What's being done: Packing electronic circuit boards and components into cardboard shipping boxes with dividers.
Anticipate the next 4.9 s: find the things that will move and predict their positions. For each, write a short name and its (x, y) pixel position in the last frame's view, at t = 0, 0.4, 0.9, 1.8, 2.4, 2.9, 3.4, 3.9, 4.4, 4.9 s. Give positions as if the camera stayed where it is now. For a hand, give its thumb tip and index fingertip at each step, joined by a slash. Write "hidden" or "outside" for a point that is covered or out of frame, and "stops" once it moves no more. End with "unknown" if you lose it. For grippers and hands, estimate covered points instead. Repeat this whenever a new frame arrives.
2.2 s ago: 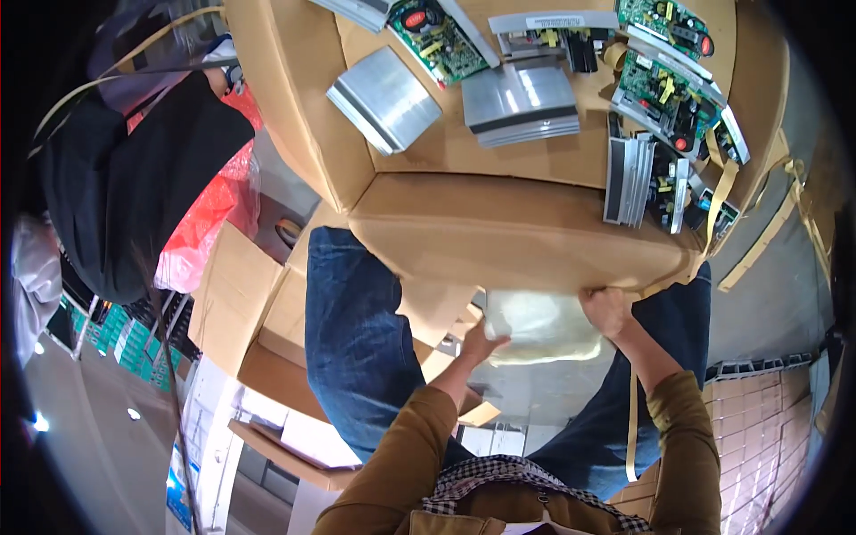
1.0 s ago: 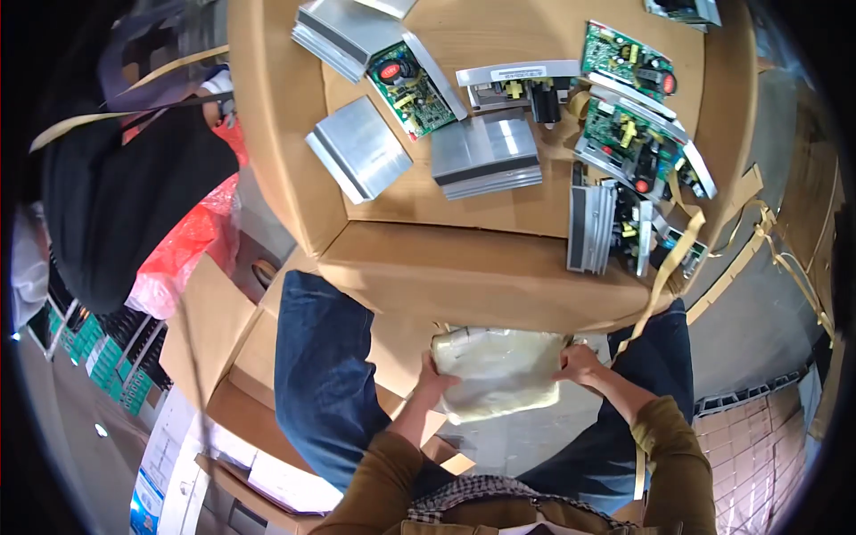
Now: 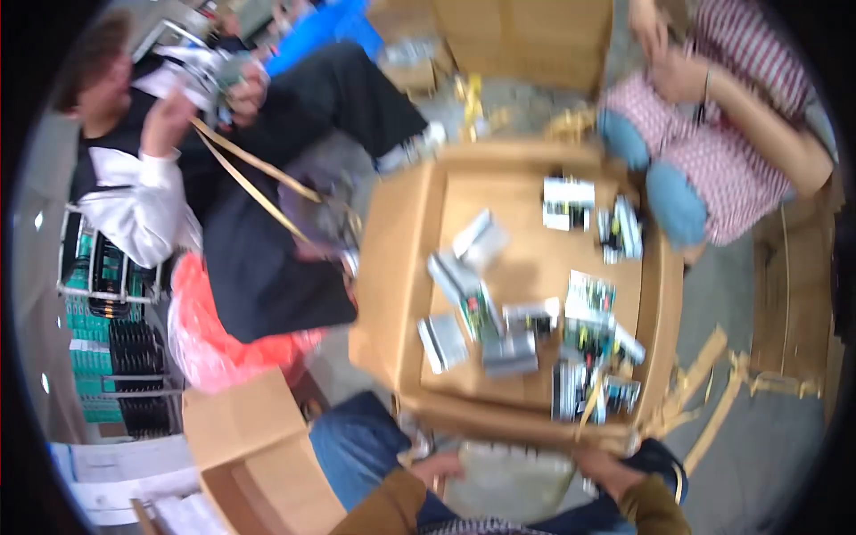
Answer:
black foam tape strip with yellow backing: (646, 515) (646, 515) (646, 515) (646, 515) (646, 515) (646, 515) (646, 515) (646, 515) (646, 515) (617, 485)
left hand: (464, 474)/(469, 463) (488, 452)/(496, 434) (511, 457)/(519, 442) (537, 438)/(544, 430) (538, 428)/(540, 429) (539, 419)/(540, 422) (531, 420)/(534, 418) (520, 430)/(525, 423) (536, 444)/(538, 450) (559, 430)/(560, 425)
right hand: (571, 451)/(572, 447) (583, 396)/(582, 393) (580, 412)/(579, 411) (547, 427)/(544, 432) (547, 425)/(550, 421) (539, 427)/(547, 422) (535, 421)/(535, 414) (521, 410)/(523, 404) (566, 419)/(569, 408) (697, 473)/(692, 469)

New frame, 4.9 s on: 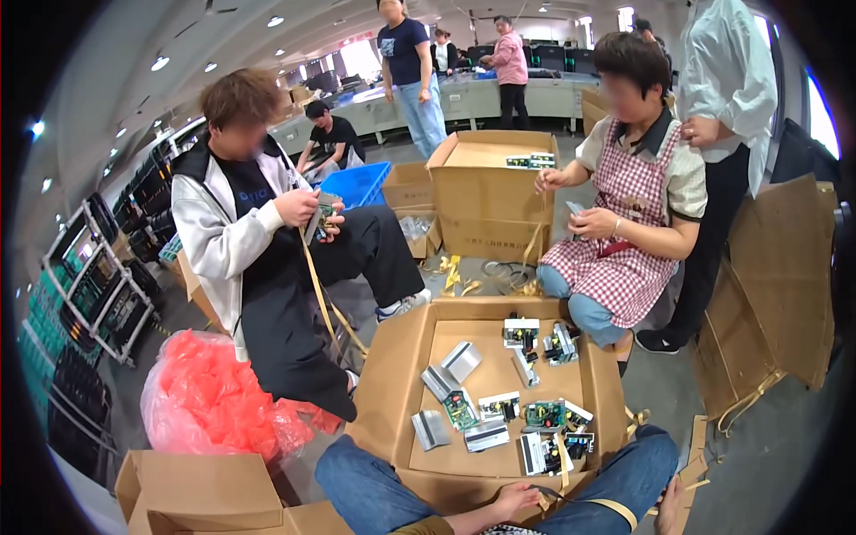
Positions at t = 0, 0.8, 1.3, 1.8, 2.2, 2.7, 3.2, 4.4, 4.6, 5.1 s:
black foam tape strip with yellow backing: (602, 504) (593, 490) (570, 484) (532, 462) (511, 455) (563, 458) (560, 463) (541, 459) (538, 467) (540, 479)
left hand: (537, 490)/(537, 490) (525, 458)/(526, 456) (486, 420)/(488, 414) (505, 451)/(508, 447) (506, 454)/(505, 452) (430, 472)/(467, 458) outside (486, 475)/(483, 475) (497, 471)/(500, 471) (509, 476)/(514, 474)
right hand: (672, 477)/(667, 479) outside outside (537, 462)/(547, 443) (513, 467)/(515, 463) (567, 451)/(565, 452) (568, 449)/(569, 452) (558, 452)/(554, 463) (553, 462)/(547, 471) (557, 472)/(551, 480)

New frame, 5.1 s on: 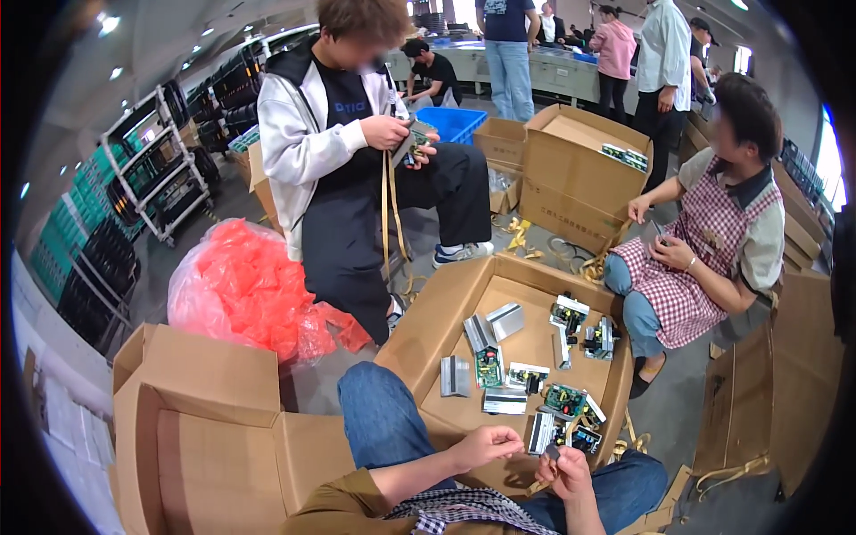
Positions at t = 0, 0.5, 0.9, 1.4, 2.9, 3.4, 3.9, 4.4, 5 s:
black foam tape strip with yellow backing: (550, 459) (515, 444) (520, 448) (519, 446) (644, 486) (555, 463) (538, 439) (520, 442) (520, 431)
left hand: (517, 446)/(521, 447) (505, 437)/(509, 434) (512, 438)/(514, 436) (511, 439)/(513, 436) (564, 457)/(564, 455) (525, 438)/(525, 436) (508, 413)/(508, 410) (494, 405)/(493, 404) (487, 411)/(489, 404)
right hand: (562, 458)/(553, 464) (522, 451)/(522, 451) (523, 460)/(524, 457) (521, 452)/(522, 449) unknown

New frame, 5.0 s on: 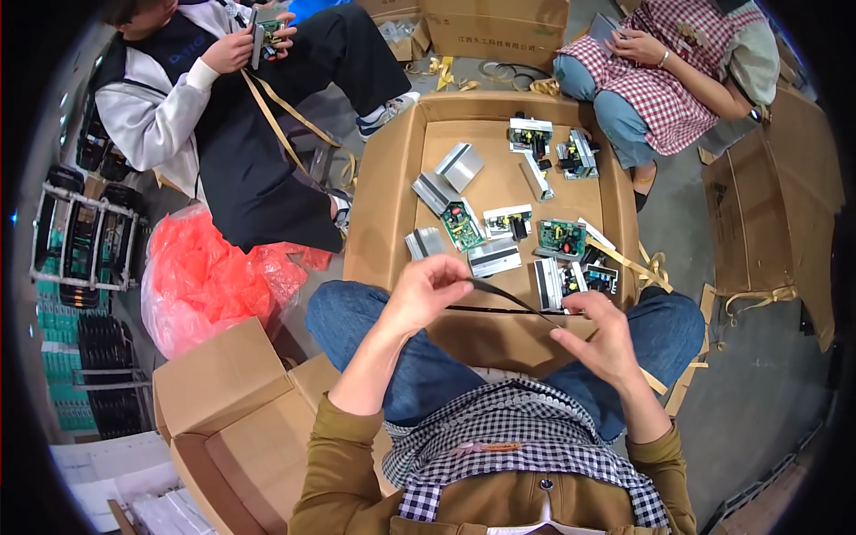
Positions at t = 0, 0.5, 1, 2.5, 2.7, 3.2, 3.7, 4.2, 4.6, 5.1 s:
black foam tape strip with yellow backing: (519, 302) (500, 321) (504, 302) (532, 278) (531, 279) (561, 276) (526, 274) (515, 293) (657, 240) (502, 300)
circuit board with aluminum heat sink: (508, 223) (508, 223) (508, 223) (503, 196) (504, 196) (495, 220) (492, 300) (495, 297) (500, 291) (493, 290)
left hand: (469, 288)/(469, 278) (465, 316)/(464, 309) (480, 296)/(478, 287) (489, 198)/(490, 190) (495, 213)/(494, 204) (480, 225)/(483, 224) (483, 298)/(484, 295) (484, 296)/(479, 286) (487, 286)/(489, 282) (477, 277)/(486, 281)
right hand: (560, 335)/(569, 306) (510, 332)/(516, 313) (515, 310)/(522, 289) (543, 287)/(549, 280) (543, 288)/(548, 280) (566, 281)/(571, 278) (535, 281)/(539, 283) (522, 294)/(526, 295) (643, 168)/(641, 178) (502, 301)/(507, 303)

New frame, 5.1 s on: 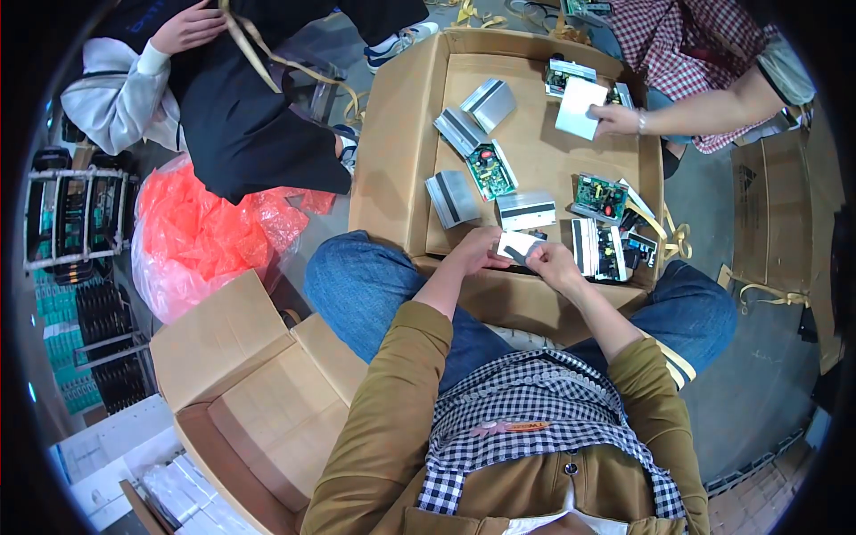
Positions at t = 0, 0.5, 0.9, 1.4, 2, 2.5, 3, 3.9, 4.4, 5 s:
left hand: (502, 231)/(509, 235) (501, 238)/(511, 239) (503, 250)/(513, 241) (504, 255)/(512, 244) (506, 243)/(510, 240) (506, 249)/(512, 244) (495, 241)/(501, 232) stops
right hand: (529, 261)/(534, 263) (525, 259)/(530, 259) (527, 256)/(532, 256) (527, 255)/(530, 254) (526, 256)/(530, 256) (528, 257)/(530, 256) (535, 247)/(538, 245) (544, 263)/(546, 268) stops

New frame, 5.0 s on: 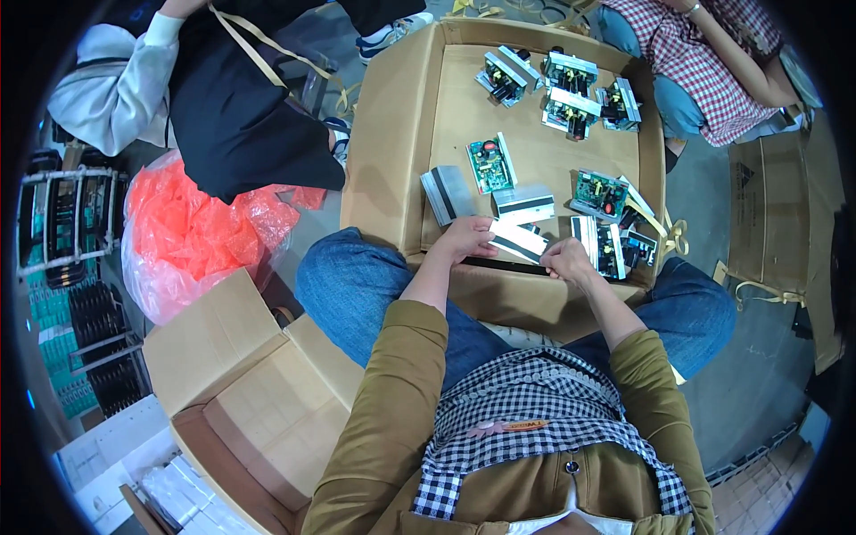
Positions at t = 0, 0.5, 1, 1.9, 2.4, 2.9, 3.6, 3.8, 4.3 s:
black foam tape strip with yellow backing: (531, 255) (532, 256) (531, 255) (530, 256) (540, 264) (538, 261) (544, 265) (554, 274) (576, 284)
left hand: (493, 236)/(500, 228) (492, 236)/(500, 228) (493, 236)/(500, 229) (499, 239)/(502, 233) (536, 256)/(539, 236) (532, 260)/(532, 236) (532, 264)/(531, 241) (529, 266)/(530, 239) (503, 244)/(515, 228)
right hand: (543, 260)/(543, 262) (543, 264)/(544, 264) (543, 262)/(544, 263) (541, 261)/(541, 261) (541, 261)/(542, 260) (537, 263)/(543, 261) (547, 258)/(552, 260) (552, 263)/(555, 266) (569, 281)/(567, 284)

